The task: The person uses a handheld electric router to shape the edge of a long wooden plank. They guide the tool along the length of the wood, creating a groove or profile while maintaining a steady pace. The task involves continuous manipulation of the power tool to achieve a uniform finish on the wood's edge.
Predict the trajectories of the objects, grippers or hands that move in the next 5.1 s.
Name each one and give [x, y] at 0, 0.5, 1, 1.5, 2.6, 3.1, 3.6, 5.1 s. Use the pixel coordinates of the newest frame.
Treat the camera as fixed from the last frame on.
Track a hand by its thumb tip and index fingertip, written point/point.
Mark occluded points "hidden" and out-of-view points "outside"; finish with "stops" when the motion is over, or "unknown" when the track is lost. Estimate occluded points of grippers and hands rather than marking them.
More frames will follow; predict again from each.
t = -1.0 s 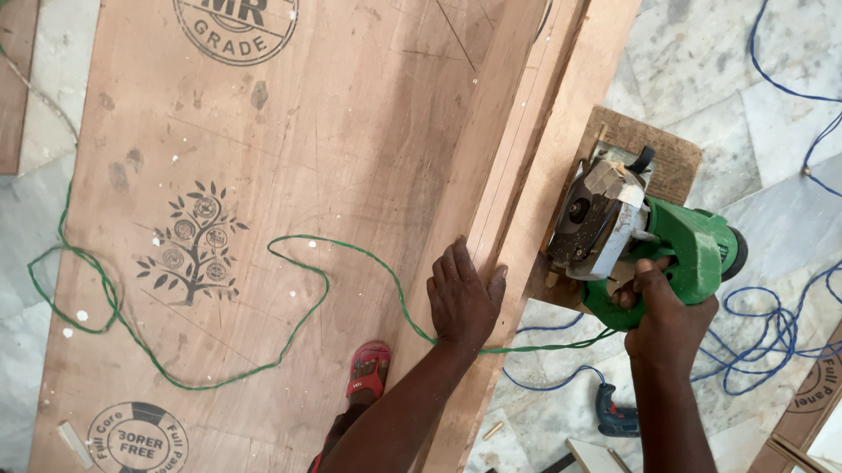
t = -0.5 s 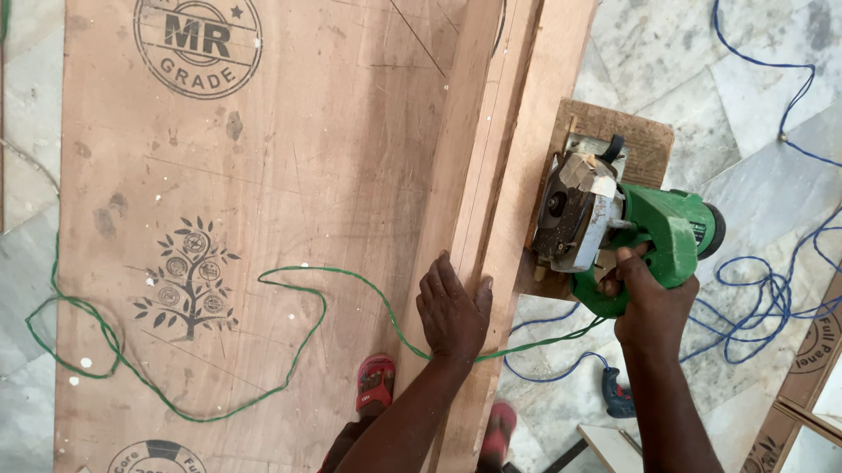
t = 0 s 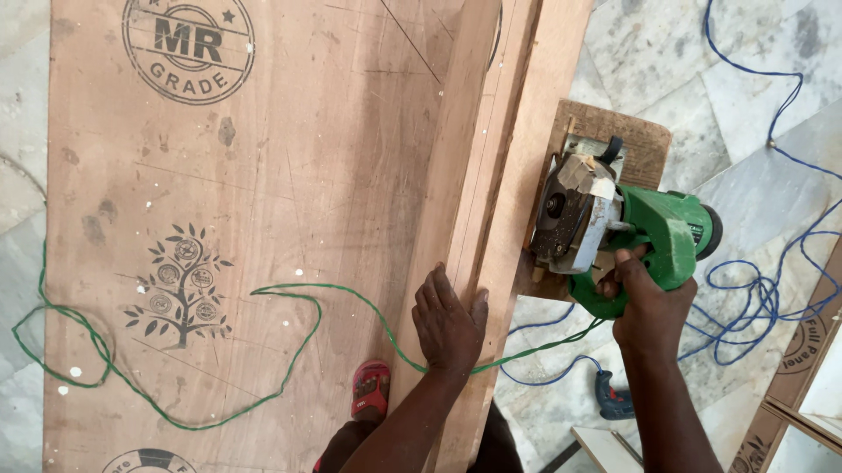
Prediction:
left hand: [484, 293]/[438, 265] [485, 292]/[439, 265] [505, 185]/[456, 161] [529, 101]/[474, 77] [530, 104]/[478, 74] stops
right hand: [621, 256]/[631, 254] [628, 238]/[637, 237] [631, 227]/[640, 225] [634, 214]/[643, 213] [645, 172]/[655, 171] [653, 148]/[663, 148] [659, 123]/[669, 123] [684, 40]/[695, 37]

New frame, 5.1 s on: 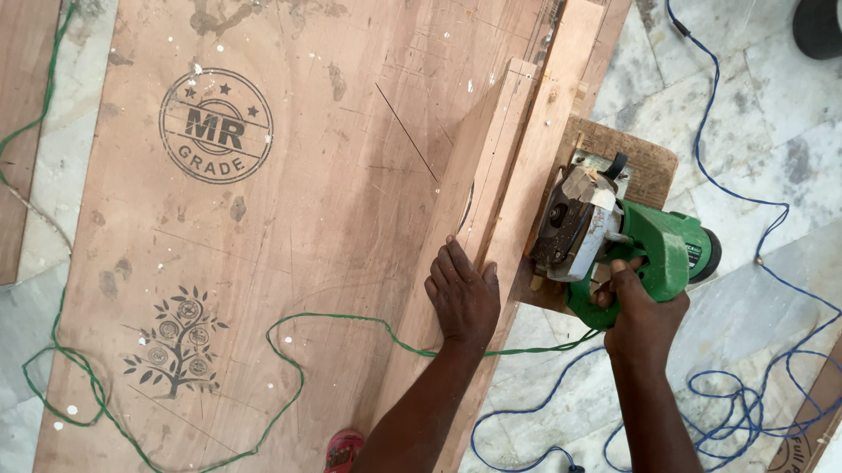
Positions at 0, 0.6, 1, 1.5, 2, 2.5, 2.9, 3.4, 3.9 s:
right hand: [618, 267]/[629, 264] [627, 244]/[637, 242] [632, 231]/[645, 227] [636, 217]/[645, 216] [642, 199]/[654, 197] [651, 175]/[664, 170] [656, 155]/[667, 152] [662, 140]/[672, 138] [668, 124]/[678, 123]

